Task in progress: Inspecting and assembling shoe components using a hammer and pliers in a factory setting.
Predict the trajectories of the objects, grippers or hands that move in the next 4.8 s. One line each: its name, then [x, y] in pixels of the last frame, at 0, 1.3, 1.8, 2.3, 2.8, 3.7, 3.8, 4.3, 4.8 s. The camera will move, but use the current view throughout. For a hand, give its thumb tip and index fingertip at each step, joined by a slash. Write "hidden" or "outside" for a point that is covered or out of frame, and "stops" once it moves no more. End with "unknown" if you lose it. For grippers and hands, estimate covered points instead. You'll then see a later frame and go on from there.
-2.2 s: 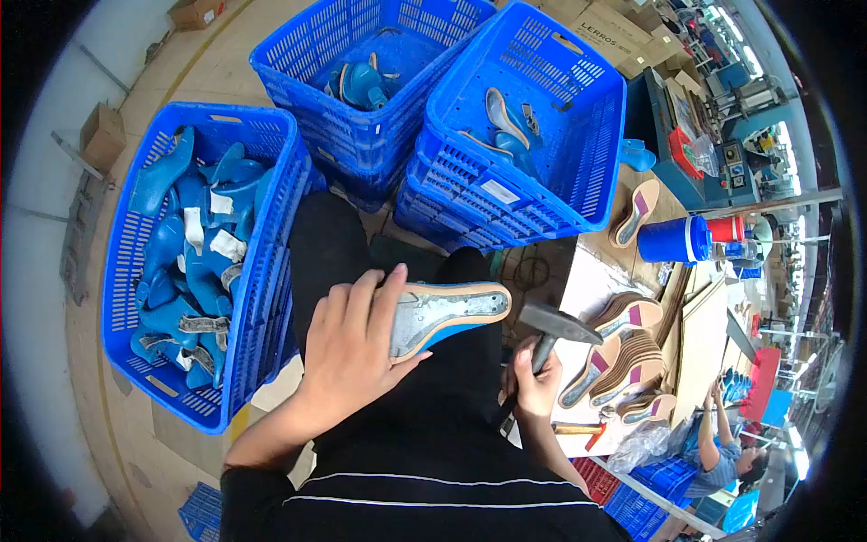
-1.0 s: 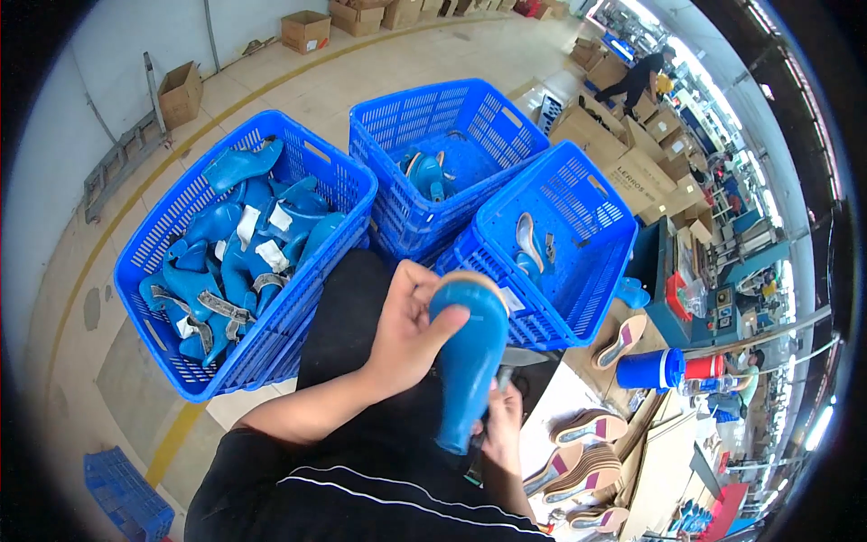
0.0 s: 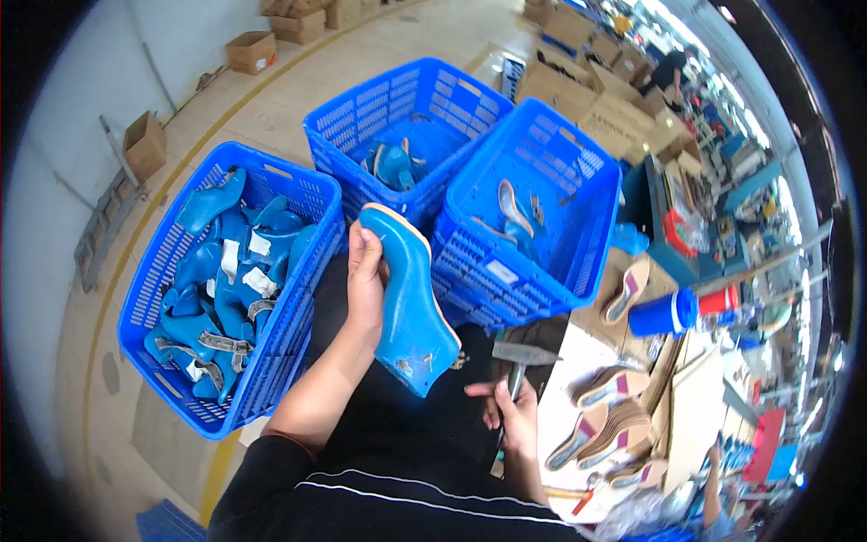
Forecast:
black-headed hammer: [522, 358] [532, 356] [521, 349] [559, 365] [543, 344] [532, 349] [555, 339] [540, 343] [569, 347]
blue shoe last with attached insole: [406, 298] [416, 362] [410, 365] [427, 364] [431, 365] [428, 362] [433, 361] [433, 356] [393, 149]
left hand: [364, 230]/[381, 221] [396, 408]/[393, 305] [330, 382]/[370, 310] [404, 361]/[435, 323] [399, 365]/[426, 318] [398, 358]/[424, 317] [402, 362]/[427, 318] [381, 353]/[395, 307] [346, 165]/[338, 131]
right hand: [502, 379]/[499, 386] [478, 383]/[504, 367] [472, 381]/[500, 372] [547, 373]/[545, 377] [532, 370]/[547, 370] [518, 375]/[533, 370] [524, 364]/[535, 368] [494, 373]/[518, 363] [535, 362]/[547, 367]

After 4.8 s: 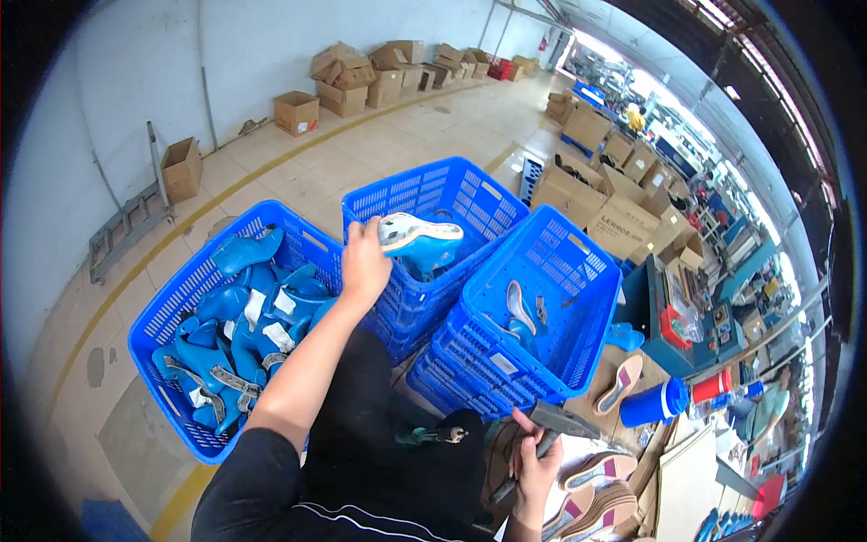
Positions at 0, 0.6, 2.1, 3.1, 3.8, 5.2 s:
black-headed hammer: [558, 424] [546, 443] [513, 435] [537, 507] stops
blue shoe last with attached insole: [417, 240] [429, 257] stops
blue shoe last with black strap: hidden hidden [305, 302] [452, 394] [462, 410] [430, 405]
left hand: [379, 249]/[376, 217] [327, 302]/[316, 279] [254, 236]/[263, 244] [391, 354]/[417, 344] [398, 384]/[449, 368] [376, 351]/[417, 353]
right hand: [526, 436]/[537, 441] [533, 452]/[532, 458] [511, 444]/[500, 453] [520, 508]/[511, 517] [519, 514]/[526, 516] [562, 524]/[581, 526]

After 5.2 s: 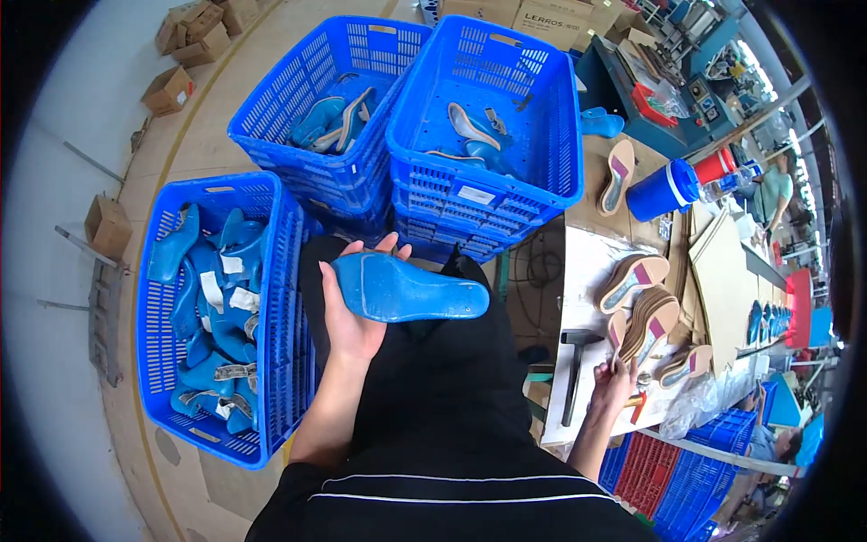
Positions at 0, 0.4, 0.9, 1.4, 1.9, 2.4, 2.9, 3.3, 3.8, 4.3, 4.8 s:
blue shoe last with black strap: [406, 290] [404, 293] [397, 308] [393, 294] [407, 295] [409, 297] [410, 295] [411, 295] [410, 296] [409, 297] [400, 297]
tan-edged insole: [653, 332] [523, 225] [455, 223] [392, 320] [403, 314] [417, 316] [420, 311] [423, 311] [422, 309] [420, 313] [403, 317]
left hand: [317, 262]/[361, 238] [311, 271]/[358, 247] [307, 292]/[357, 261] [340, 300]/[366, 270] [353, 315]/[336, 267] [377, 359]/[391, 315] [374, 359]/[388, 317] [375, 354]/[389, 317] [376, 358]/[392, 321] stops
right hand: [616, 358]/[637, 354] [553, 286]/[526, 265] [483, 302]/[474, 257] [466, 324]/[442, 293] [472, 324]/[473, 276] [471, 328]/[469, 281] [471, 328]/[468, 280] [489, 294]/[469, 272] [491, 297]/[468, 272] [483, 318]/[464, 285] [440, 363]/[418, 287]

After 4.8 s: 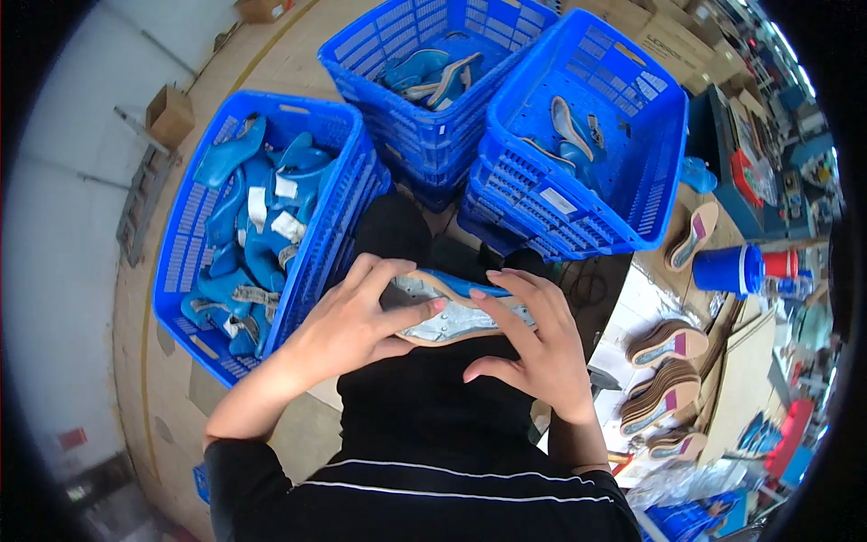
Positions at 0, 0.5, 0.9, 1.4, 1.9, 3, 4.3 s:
black-headed hammer: [601, 381] [601, 381] [601, 381] [601, 381] [601, 381] [601, 385] [758, 503]
blue shoe last with black strap: [454, 289] [447, 299] [447, 299] [443, 299] [445, 307] [470, 305] [470, 302]
tan-edged insole: [454, 318] [450, 330] [450, 330] [446, 331] [451, 333] [477, 327] [476, 322]
left hand: [404, 344]/[439, 307] [414, 353]/[442, 322] [412, 353]/[445, 325] [387, 337]/[439, 324] [448, 376]/[435, 335] [429, 347]/[474, 352] [442, 345]/[476, 344]
right hand: [470, 371]/[478, 288] [463, 332]/[462, 279] [466, 332]/[462, 280] [463, 334]/[460, 282] [462, 336]/[465, 289] [580, 404]/[596, 414] [700, 501]/[698, 462]

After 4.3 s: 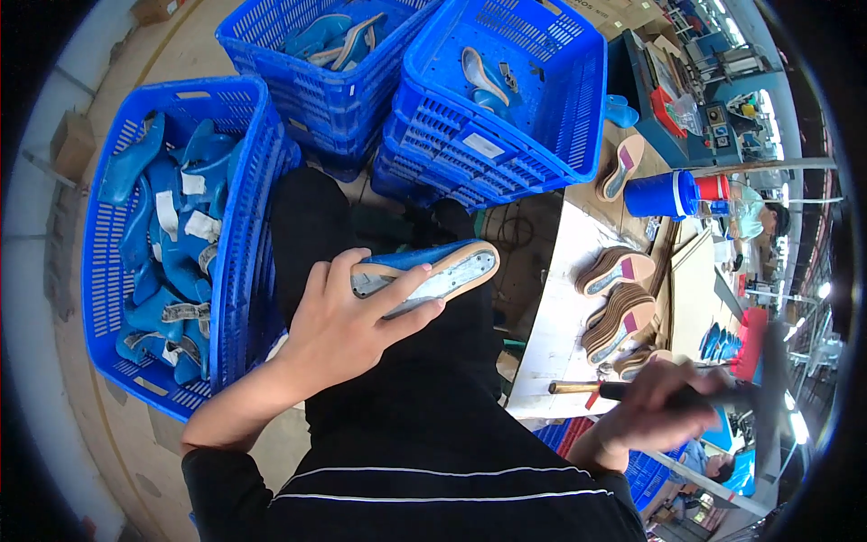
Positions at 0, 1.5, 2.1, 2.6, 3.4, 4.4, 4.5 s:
black-headed hammer: [765, 397] [597, 278] [560, 321] stops
blue shoe last with black strap: [417, 260] [420, 261] [425, 270] [406, 264] [382, 258] [428, 235] [433, 240]
tan-edged insole: [428, 280] [431, 281] [431, 296] [411, 294] hidden [407, 261] [411, 263]
left hand: [397, 313]/[434, 303] [393, 315]/[435, 300] [404, 335]/[439, 304] [351, 317]/[378, 266] [327, 185]/[389, 172] [367, 196]/[389, 201] [371, 200]/[389, 200]
right hand: [706, 407]/[692, 372] [582, 309]/[557, 328] [563, 333]/[581, 328] [455, 300]/[468, 240] [482, 288]/[443, 343] [508, 272]/[493, 246] [508, 271]/[494, 245]

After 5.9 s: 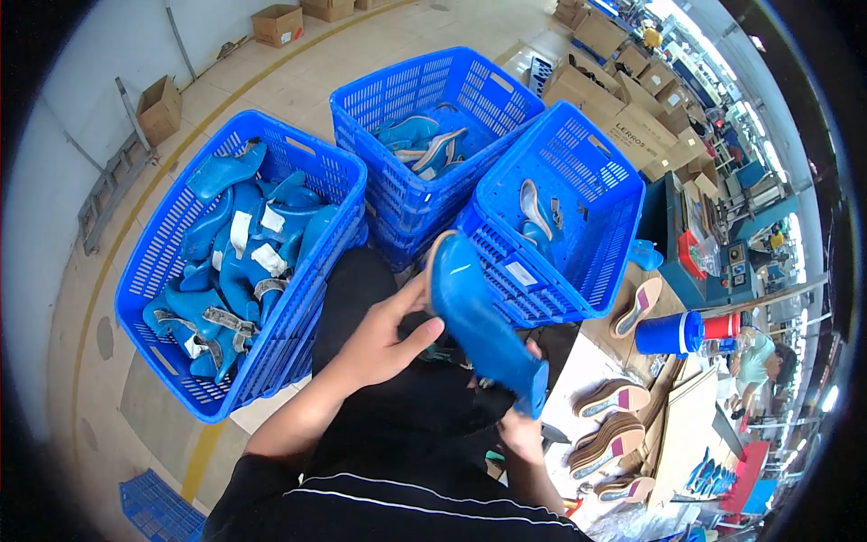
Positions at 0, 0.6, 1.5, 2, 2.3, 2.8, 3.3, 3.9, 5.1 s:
blue shoe last with black strap: [481, 325] [559, 226] [549, 226] [549, 228] [551, 228] [558, 249] stops
tan-edged insole: [433, 264] hidden hidden hidden hidden [548, 252] stops
blue shoe last with gray strap: [225, 172] [225, 172] [234, 176] [250, 195] [270, 227] [531, 352] [554, 402] [557, 385] [538, 378]
left hand: [438, 325]/[436, 270] [285, 307]/[267, 284] [223, 179]/[193, 175] [253, 208]/[237, 212] [262, 255]/[244, 255] [468, 416]/[460, 380] [490, 412]/[522, 374] [472, 434]/[508, 403] [498, 435]/[508, 384]
right hand: [484, 402]/[517, 345] [573, 221]/[571, 220] [536, 237]/[536, 252] [534, 239]/[535, 250] [535, 242]/[539, 230] [552, 376]/[500, 318] [596, 402]/[532, 382] [574, 376]/[553, 364] [561, 374]/[527, 358]

